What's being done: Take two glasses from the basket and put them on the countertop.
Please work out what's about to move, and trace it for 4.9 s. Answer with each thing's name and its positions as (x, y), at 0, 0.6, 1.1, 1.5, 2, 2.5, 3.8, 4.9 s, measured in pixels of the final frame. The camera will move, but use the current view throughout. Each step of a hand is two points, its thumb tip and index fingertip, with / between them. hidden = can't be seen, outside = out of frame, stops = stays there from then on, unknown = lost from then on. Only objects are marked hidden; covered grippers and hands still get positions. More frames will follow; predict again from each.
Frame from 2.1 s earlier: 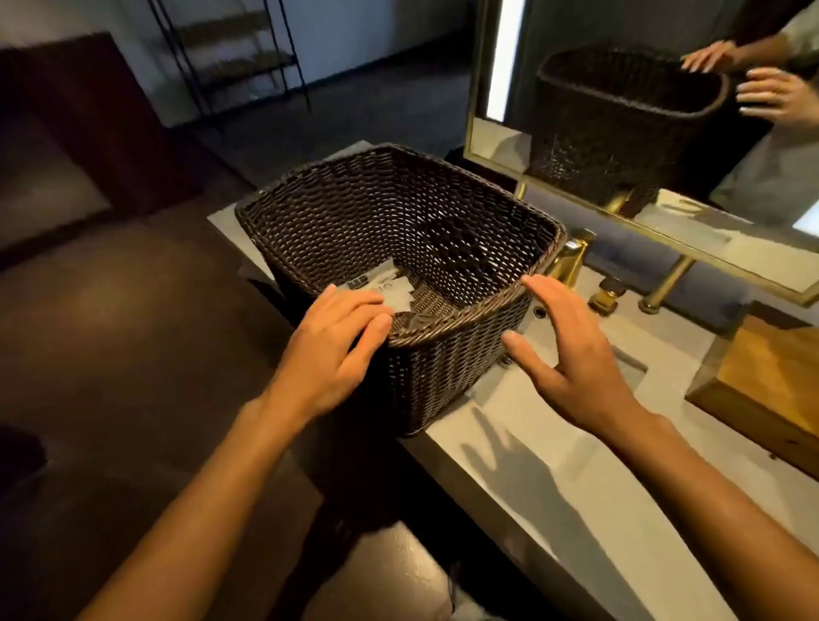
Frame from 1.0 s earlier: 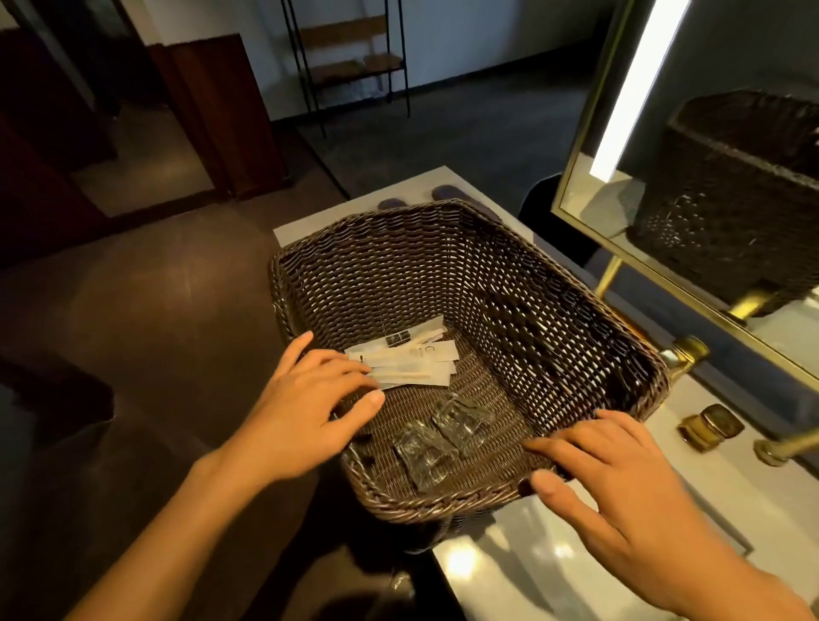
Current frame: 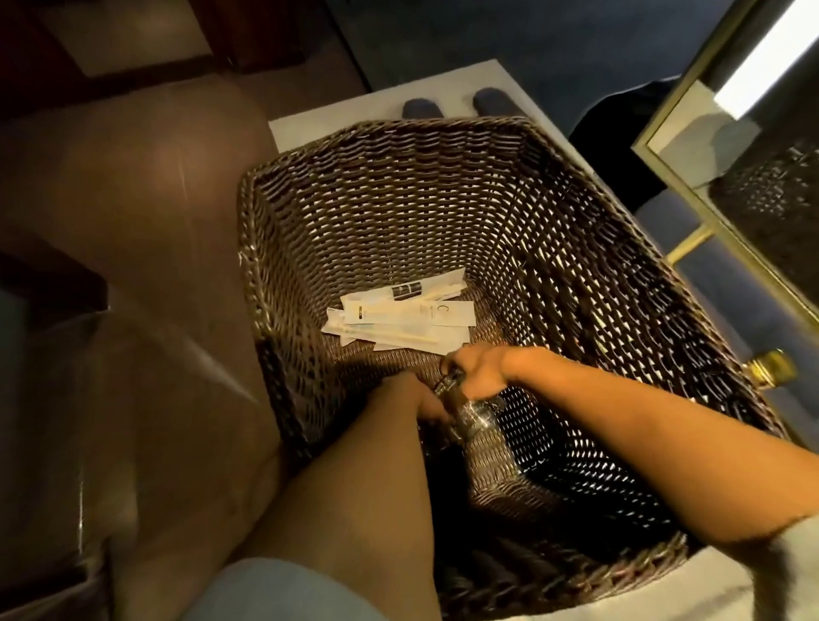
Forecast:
clear drinking glass: (438, 435) (410, 393) (487, 424) outside outside hidden outside outside
clear drinking glass: (468, 406) (496, 365) (678, 409) outside hidden hidden outside outside
left hand: (449, 427)/(415, 407) (447, 391)/(441, 360) (524, 423)/(509, 297) outside/(784, 457) outside unknown
right hand: (453, 406)/(442, 369) (471, 358)/(462, 323) (615, 378)/(650, 304) outside unknown

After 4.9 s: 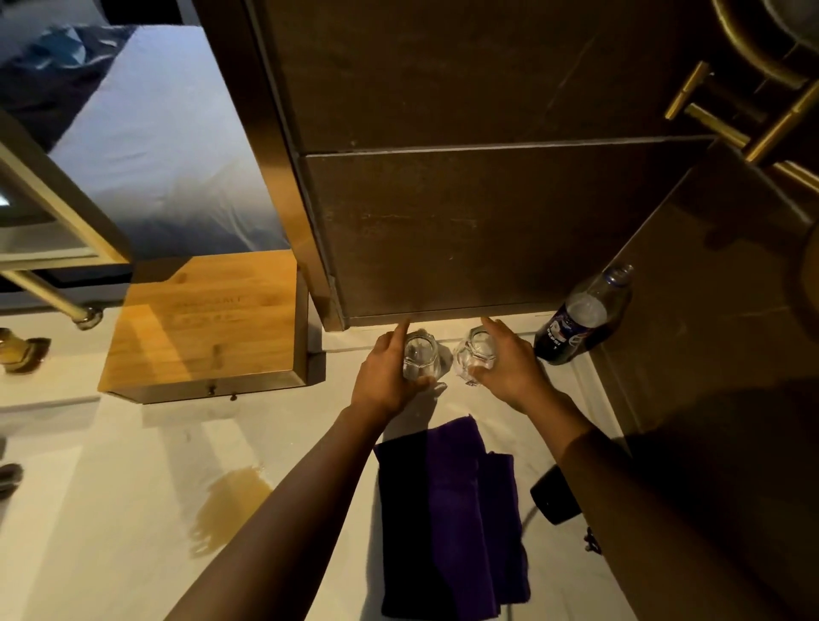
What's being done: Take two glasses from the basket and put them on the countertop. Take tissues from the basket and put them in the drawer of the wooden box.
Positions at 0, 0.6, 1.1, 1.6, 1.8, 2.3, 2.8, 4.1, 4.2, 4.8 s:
clear drinking glass: (421, 357) (403, 369) stops
left hand: (438, 378)/(406, 318) (123, 485)/(127, 447) unknown
right hand: (473, 369)/(485, 315) (371, 413)/(369, 377) outside outside outside outside outside outside outside outside

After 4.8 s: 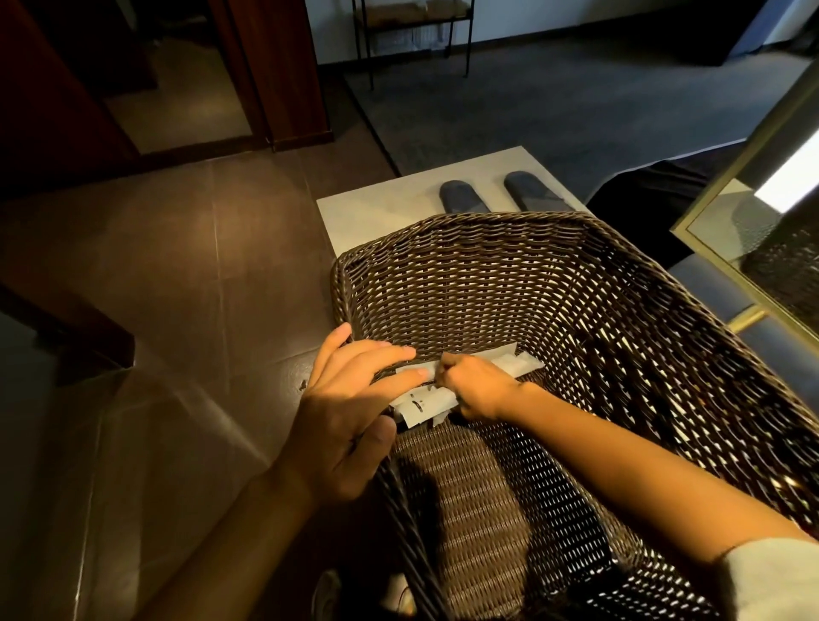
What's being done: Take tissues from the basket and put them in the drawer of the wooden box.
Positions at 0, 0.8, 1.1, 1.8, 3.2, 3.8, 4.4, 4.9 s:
bunch of white tissue packets: (461, 382) (467, 372) (476, 374) (494, 389) (789, 596) outside outside outside
left hand: (395, 391)/(427, 359) (392, 392)/(420, 364) (394, 386)/(413, 366) (388, 395)/(416, 364) outside outside outside outside
right hand: (462, 395)/(439, 381) (450, 383)/(440, 360) (458, 385)/(450, 364) (481, 403)/(469, 386) outside outside outside outside

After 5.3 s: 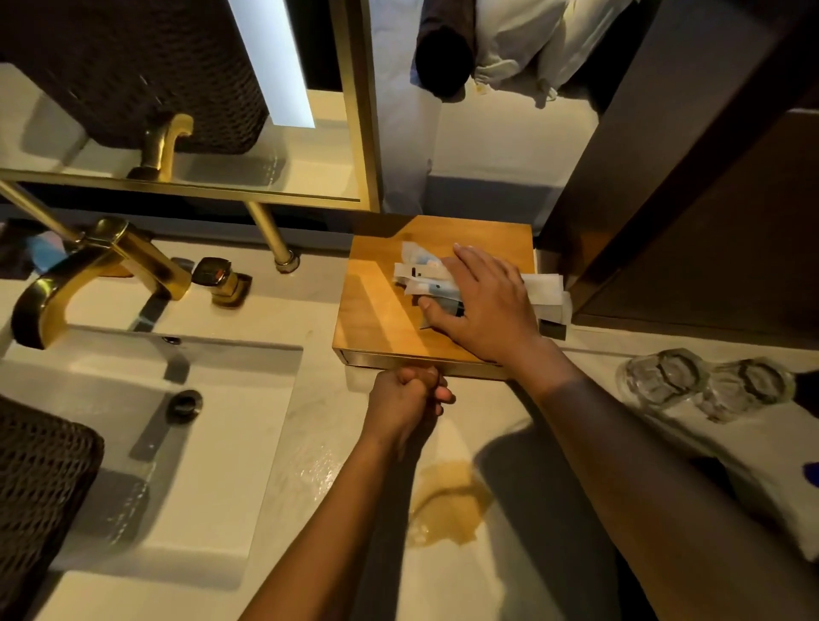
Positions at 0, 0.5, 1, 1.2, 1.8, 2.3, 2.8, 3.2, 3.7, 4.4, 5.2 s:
bunch of white tissue packets: (480, 289) (473, 294) (477, 292) (479, 294) (482, 318) (414, 405) (406, 420) (425, 410) (422, 402) (425, 412) (425, 364)
wooden box drawer: (429, 368) (430, 390) (432, 401) stops
left hand: (429, 376)/(442, 387) (427, 440)/(446, 443) (427, 460)/(446, 474) (422, 444)/(437, 460) (386, 498)/(392, 418) (387, 502)/(388, 426) (420, 476)/(395, 392) (442, 434)/(406, 361) (446, 439)/(416, 365) (427, 422)/(410, 374) (425, 290)/(415, 242)
right hand: (424, 298)/(442, 259) (426, 298)/(444, 258) (425, 297)/(446, 260) (422, 303)/(451, 256) (421, 327)/(458, 296) (372, 403)/(408, 386) (435, 442)/(439, 389) (422, 407)/(442, 364) (411, 411)/(433, 370) (437, 429)/(448, 391) (428, 445)/(417, 450)

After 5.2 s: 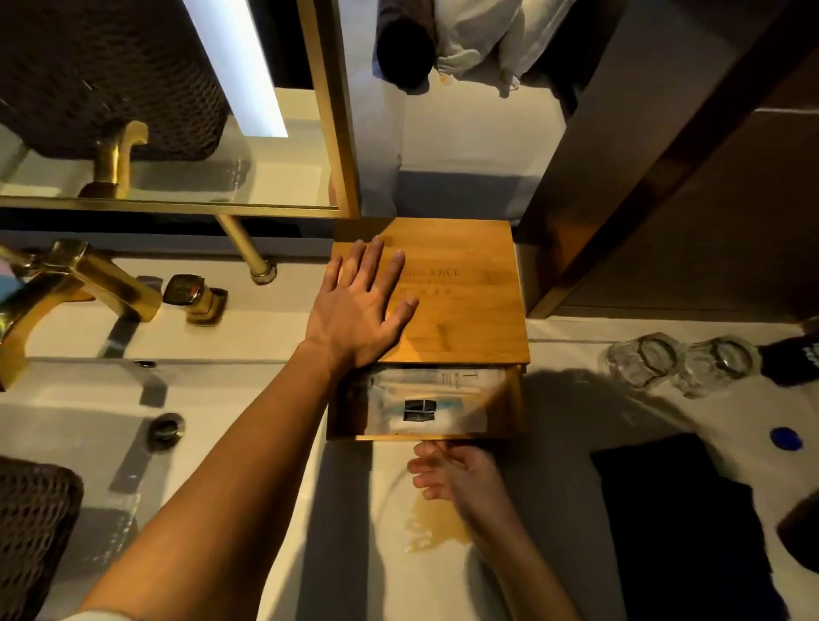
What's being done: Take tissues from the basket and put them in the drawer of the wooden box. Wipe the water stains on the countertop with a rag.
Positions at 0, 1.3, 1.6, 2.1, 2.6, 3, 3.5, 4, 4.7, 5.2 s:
wooden box drawer: (426, 405) (430, 375) stops
purple rag: (685, 535) (685, 535) (685, 535) (685, 535) (685, 535) (685, 535) (689, 544) (687, 537) (616, 502) (510, 531)
left hand: (412, 295)/(397, 247) (411, 294)/(395, 246) (411, 295)/(395, 247) (410, 297)/(395, 247) (383, 362)/(372, 309) (335, 475)/(332, 419) (294, 620)/(293, 546) outside/(276, 583) outside/(276, 581) outside/(278, 581)
right hand: (426, 449)/(415, 455) (423, 394)/(415, 401) (424, 377)/(413, 388) (423, 374)/(414, 382) (423, 371)/(414, 381) (443, 434)/(443, 478) (641, 566)/(654, 544) (652, 551)/(673, 495) (564, 504)/(591, 451) (456, 557)/(478, 490)

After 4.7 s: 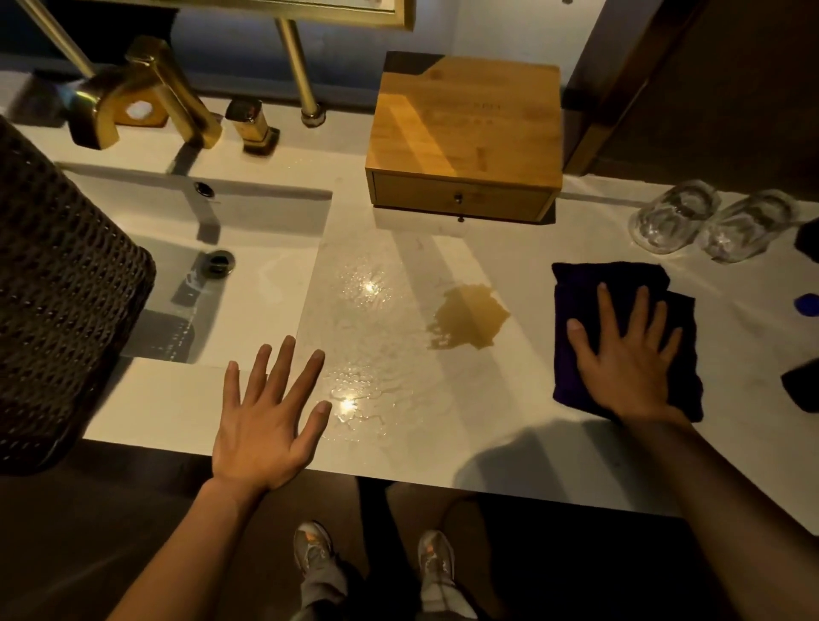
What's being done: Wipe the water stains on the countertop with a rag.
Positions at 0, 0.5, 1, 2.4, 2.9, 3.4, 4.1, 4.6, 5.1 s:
purple rag: (627, 341) (523, 352) (570, 347) (460, 309) (557, 351) (433, 310) (588, 411) (390, 289) (608, 367)
left hand: (321, 404)/(314, 354) (323, 404)/(315, 354) (322, 404)/(314, 355) (321, 402)/(315, 352) (323, 402)/(312, 352) (323, 403)/(308, 350) (320, 402)/(309, 351) (318, 405)/(289, 348) (329, 414)/(294, 350)
right hand: (577, 322)/(610, 289) (471, 355)/(498, 309) (518, 337)/(543, 292) (415, 325)/(406, 276) (520, 351)/(508, 313) (392, 336)/(375, 291) (532, 391)/(563, 357) (329, 286)/(346, 246) (545, 352)/(561, 312)

